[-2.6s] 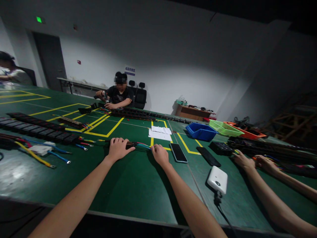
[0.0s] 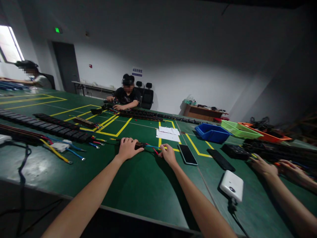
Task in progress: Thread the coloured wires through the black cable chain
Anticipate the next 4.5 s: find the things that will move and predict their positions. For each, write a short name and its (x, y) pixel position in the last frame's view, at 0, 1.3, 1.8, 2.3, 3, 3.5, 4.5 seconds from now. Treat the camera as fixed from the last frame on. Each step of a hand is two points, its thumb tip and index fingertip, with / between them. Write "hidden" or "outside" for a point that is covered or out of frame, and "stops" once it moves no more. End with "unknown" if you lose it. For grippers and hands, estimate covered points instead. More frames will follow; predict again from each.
left hand: (144, 148)/(137, 144) (144, 148)/(139, 143) (142, 147)/(139, 143) (143, 147)/(139, 143) (143, 148)/(142, 142) (139, 147)/(140, 145) (136, 145)/(136, 144)
right hand: (160, 145)/(160, 148) (162, 147)/(163, 155) (162, 148)/(162, 154) (162, 148)/(162, 154) (163, 147)/(165, 157) (161, 147)/(162, 156) (156, 149)/(159, 157)

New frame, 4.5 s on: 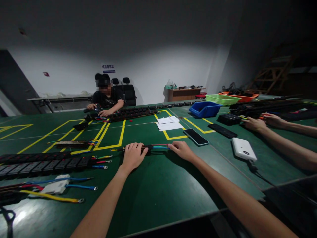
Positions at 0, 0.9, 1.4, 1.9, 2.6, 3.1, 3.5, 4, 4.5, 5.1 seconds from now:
left hand: (148, 148)/(145, 147) (153, 148)/(149, 144) (152, 151)/(155, 145) (150, 149)/(146, 142) (149, 149)/(144, 145) stops
right hand: (168, 145)/(173, 151) (168, 145)/(173, 151) (168, 145)/(173, 151) (168, 145)/(173, 152) (167, 147)/(167, 147) (165, 150)/(164, 143) (166, 148)/(165, 144) (166, 146)/(166, 142) (174, 137)/(170, 132) (166, 146)/(164, 134)

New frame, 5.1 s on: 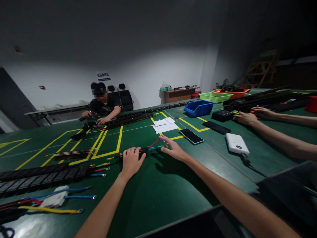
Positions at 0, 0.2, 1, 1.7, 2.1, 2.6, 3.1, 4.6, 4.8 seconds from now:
right hand: (162, 149)/(159, 137) (163, 151)/(160, 140) (167, 142)/(166, 142) (165, 145)/(164, 143) (165, 147)/(164, 143) (168, 142)/(167, 140) (171, 136)/(166, 135) (164, 146)/(161, 146) (165, 144)/(163, 144)

